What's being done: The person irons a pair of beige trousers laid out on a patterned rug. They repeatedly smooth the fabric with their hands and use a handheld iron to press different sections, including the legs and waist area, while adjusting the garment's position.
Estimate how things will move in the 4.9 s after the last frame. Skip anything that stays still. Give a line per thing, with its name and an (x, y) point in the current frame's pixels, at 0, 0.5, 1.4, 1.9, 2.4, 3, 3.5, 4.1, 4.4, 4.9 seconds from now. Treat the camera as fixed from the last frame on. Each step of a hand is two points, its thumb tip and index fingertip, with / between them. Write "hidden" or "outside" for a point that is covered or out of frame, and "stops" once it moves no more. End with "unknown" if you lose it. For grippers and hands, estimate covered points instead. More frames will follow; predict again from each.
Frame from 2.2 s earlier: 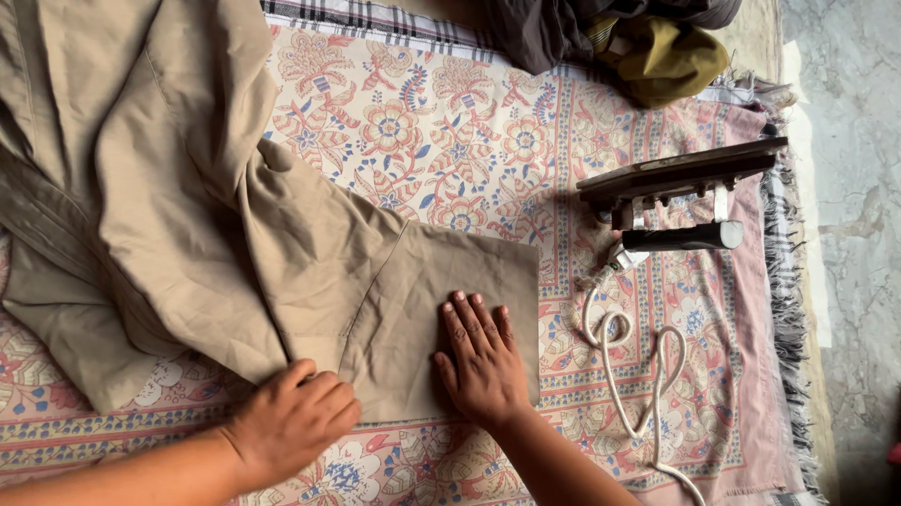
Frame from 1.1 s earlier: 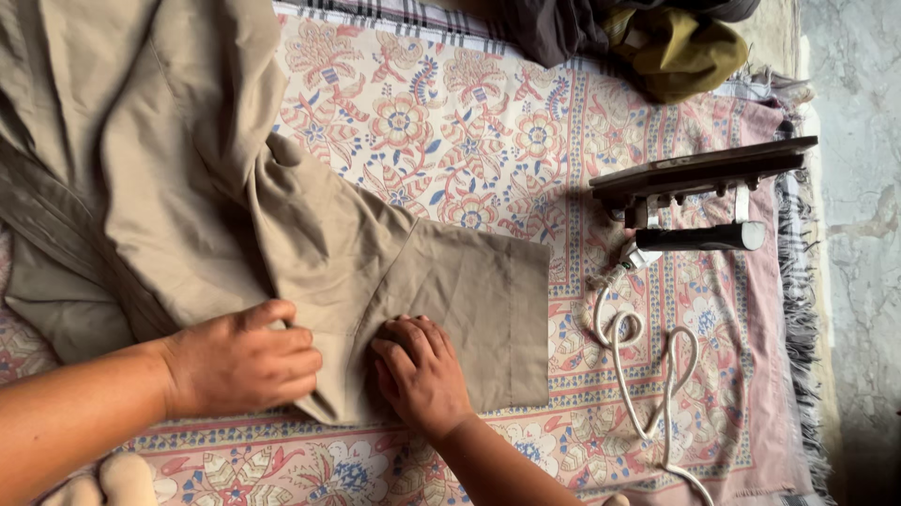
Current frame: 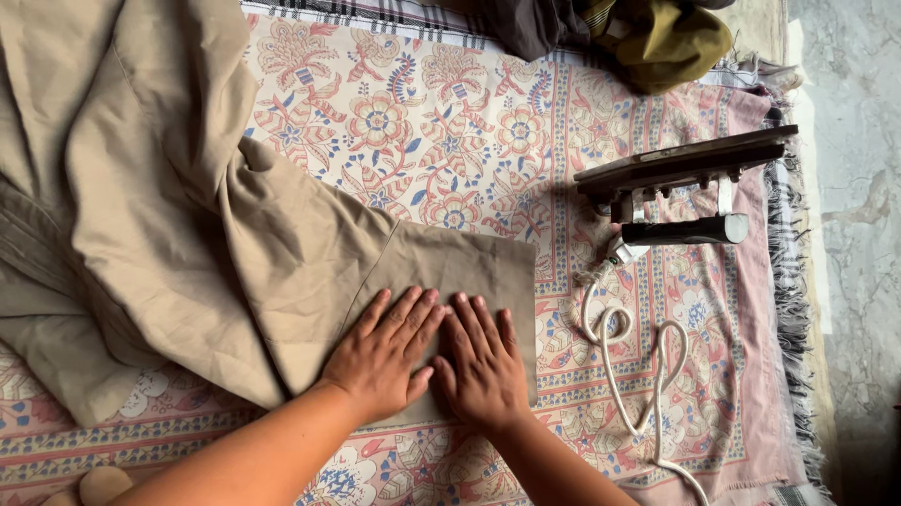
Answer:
dark metal clothes iron: (681, 186) (681, 186) (623, 187) (503, 357) (504, 323) (506, 317) (508, 332) (511, 335) (500, 325) (444, 311)
left hand: (429, 369)/(438, 302) (436, 353)/(442, 276) (437, 336)/(440, 271) (427, 306)/(436, 268) (421, 301)/(430, 272) (399, 303)/(412, 264) (396, 315)/(417, 264) (390, 330)/(416, 264) (390, 352)/(410, 267) (385, 254)/(390, 226)
right hand: (440, 356)/(451, 306) (504, 284)/(520, 250) (697, 152)/(666, 169) (529, 303)/(521, 328) (531, 261)/(524, 292) (533, 254)/(527, 287) (536, 272)/(529, 303) (538, 276)/(533, 307) (524, 257)/(518, 293) (451, 239)/(453, 273)

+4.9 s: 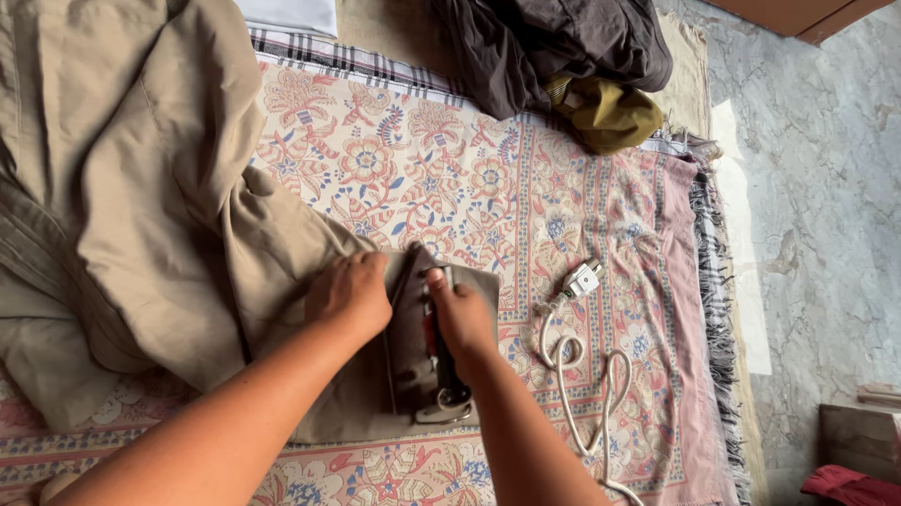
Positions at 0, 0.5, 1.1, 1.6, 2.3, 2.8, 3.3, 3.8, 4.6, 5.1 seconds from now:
beige garment: (214, 253) (213, 254) (213, 256) (212, 255) (197, 254) stops
dark metal clothes iron: (425, 337) (400, 340) (390, 337) (370, 331) (350, 351) (332, 397) (332, 398) (333, 380) (390, 390) (409, 415)
left hand: (373, 284)/(378, 258) (342, 264)/(357, 224) (328, 240)/(335, 240) (329, 244)/(337, 247) (325, 260)/(338, 256) (294, 245)/(295, 237) (285, 243)/(269, 207) (309, 246)/(302, 227) (322, 256)/(334, 252) (320, 280)/(295, 229)
right hand: (433, 272)/(435, 302) (405, 276)/(409, 309) (406, 269)/(403, 301) (385, 263)/(384, 298) (380, 277)/(377, 312) (352, 327)/(348, 362) (353, 336)/(350, 368) (358, 310)/(356, 344) (411, 325)/(408, 359) (404, 366)/(411, 392)

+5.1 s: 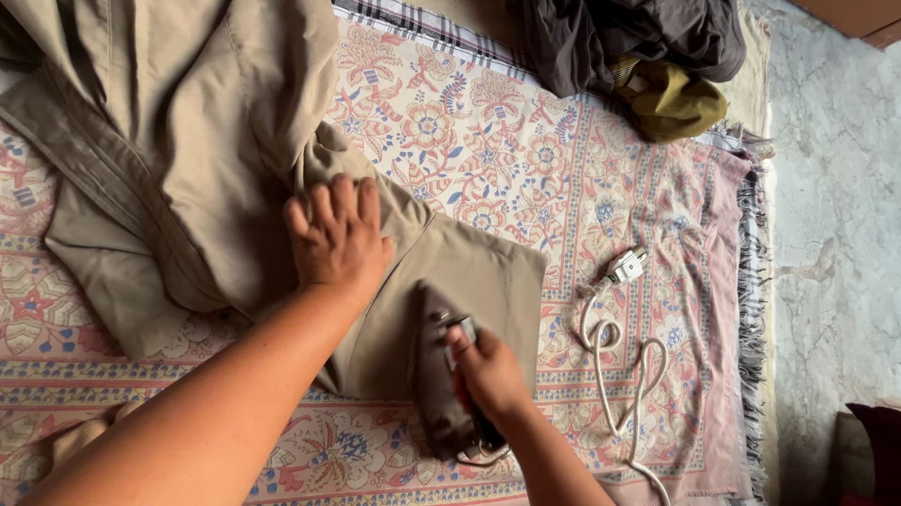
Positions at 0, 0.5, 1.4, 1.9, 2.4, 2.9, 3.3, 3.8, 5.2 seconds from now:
dark metal clothes iron: (453, 374) (423, 365) (404, 351) (396, 347) (429, 311) (474, 295) (522, 301) (523, 364) (519, 335)
left hand: (381, 234)/(364, 181) (338, 203)/(334, 193) (349, 211)/(349, 187) (348, 208)/(347, 186) (359, 208)/(364, 196) (403, 257)/(411, 246) (405, 311)/(428, 264) stops
right hand: (453, 327)/(455, 353) (416, 315)/(433, 348) (415, 296)/(416, 326) (405, 293)/(412, 331) (462, 253)/(456, 293) (508, 232)/(503, 261) (556, 240)/(547, 275) (547, 317)/(543, 348) (548, 287)/(540, 320)

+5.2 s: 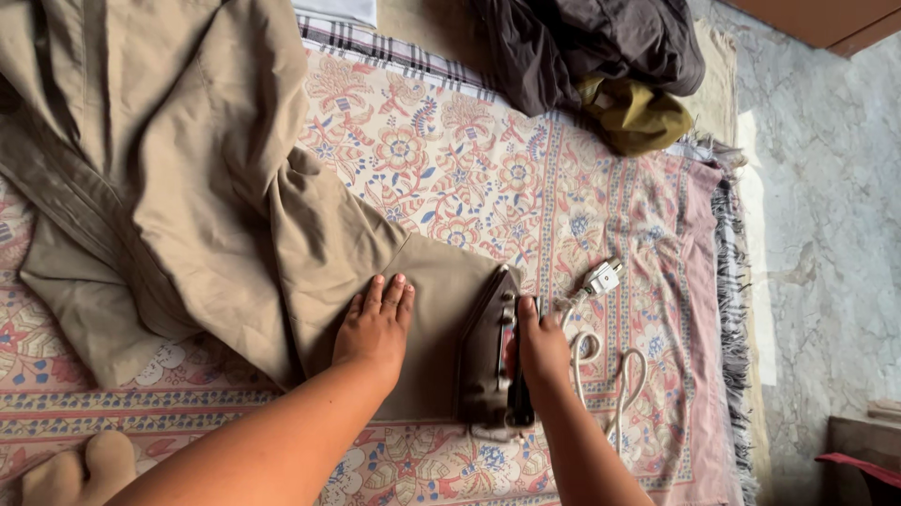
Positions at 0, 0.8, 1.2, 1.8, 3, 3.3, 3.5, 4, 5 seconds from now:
dark metal clothes iron: (496, 351) (516, 322) (581, 227) (649, 209) stops
left hand: (388, 335)/(405, 284) (389, 338)/(413, 285) (396, 326)/(413, 284) (391, 323)/(407, 280) (348, 390)/(358, 380) (342, 396)/(362, 370) (343, 388)/(359, 375) (347, 357)/(357, 329) (381, 302)/(375, 302)
right hand: (526, 301)/(521, 334) (537, 274)/(538, 297) (607, 196)/(606, 216) (637, 243)/(646, 245) (467, 421)/(480, 386) (498, 384)/(501, 372) (521, 358)/(528, 351) (539, 326)/(544, 325) (501, 303)/(495, 306)

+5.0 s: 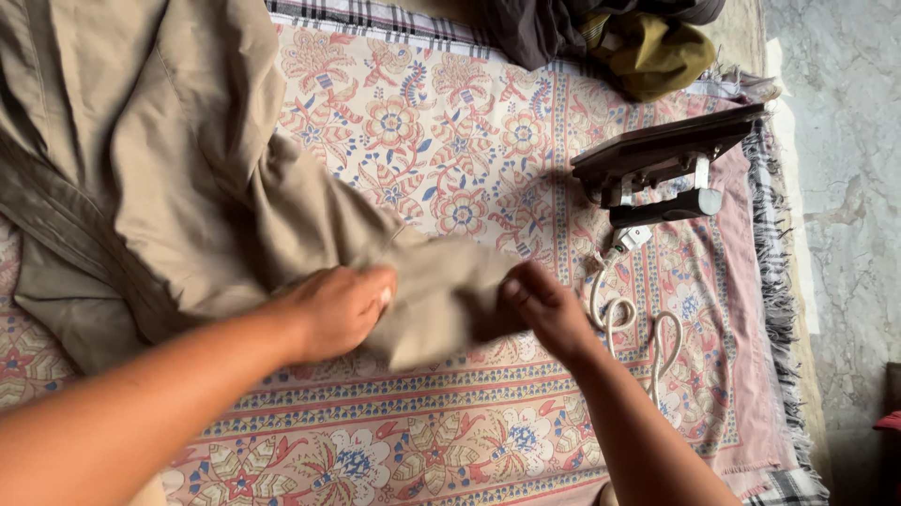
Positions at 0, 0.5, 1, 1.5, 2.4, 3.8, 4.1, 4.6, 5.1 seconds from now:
beige garment: (239, 218) (149, 241) (238, 224) (245, 220) (211, 221) (193, 241) (200, 250) (206, 248) (211, 238)
dark metal clothes iron: (664, 166) (664, 166) (664, 166) (664, 166) (664, 166) (664, 166) (664, 166) (664, 166) (656, 149)
left hand: (381, 296)/(377, 296) (295, 369)/(301, 373) (365, 178)/(360, 188) (369, 175)/(363, 172) (319, 194)/(317, 196) (377, 247)/(366, 239) (393, 315)/(391, 308) (398, 356)/(412, 320) (390, 306)/(398, 266)
right hand: (509, 286)/(503, 290) (424, 475)/(412, 475) (523, 260)/(527, 259) (510, 280)/(543, 257) (387, 323)/(393, 276) (384, 329)/(394, 278) (374, 411)/(374, 359) (652, 247)/(693, 232) (653, 174)/(650, 177)

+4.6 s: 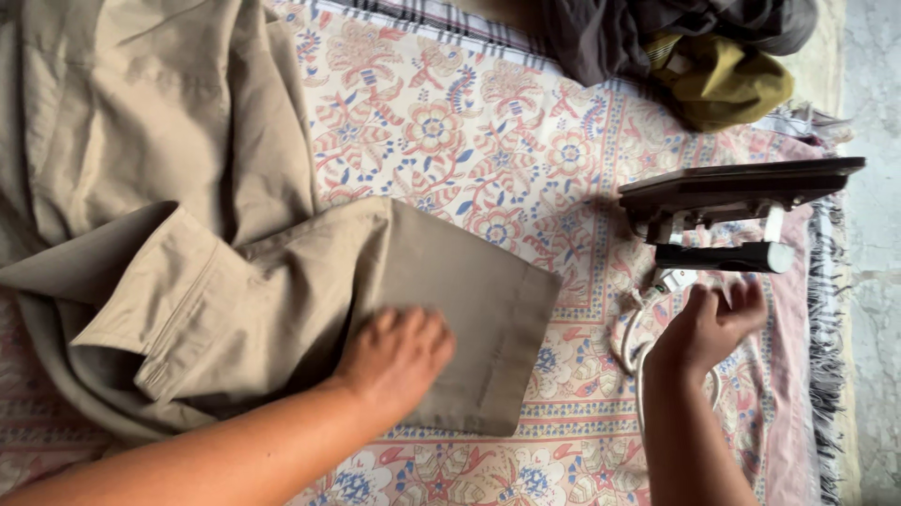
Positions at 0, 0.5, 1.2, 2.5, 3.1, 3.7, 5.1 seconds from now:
beige garment: (239, 239) (246, 229) (247, 225) (222, 221) (213, 216) (205, 217) (197, 212)
dark metal clothes iron: (732, 211) (729, 188) (516, 381) (445, 318) (405, 295) (401, 296) (414, 287)
left hand: (419, 372)/(438, 335) (416, 318)/(429, 277) (410, 316)/(429, 271) (319, 218)/(320, 207) (310, 204)/(321, 197) (315, 203)/(300, 188) (317, 213)/(314, 203)
right hand: (702, 290)/(750, 279) (715, 213)/(712, 216) (551, 337)/(533, 369) (488, 250)/(480, 283) (424, 226)/(430, 259) (408, 233)/(421, 266) (440, 219)/(447, 253)

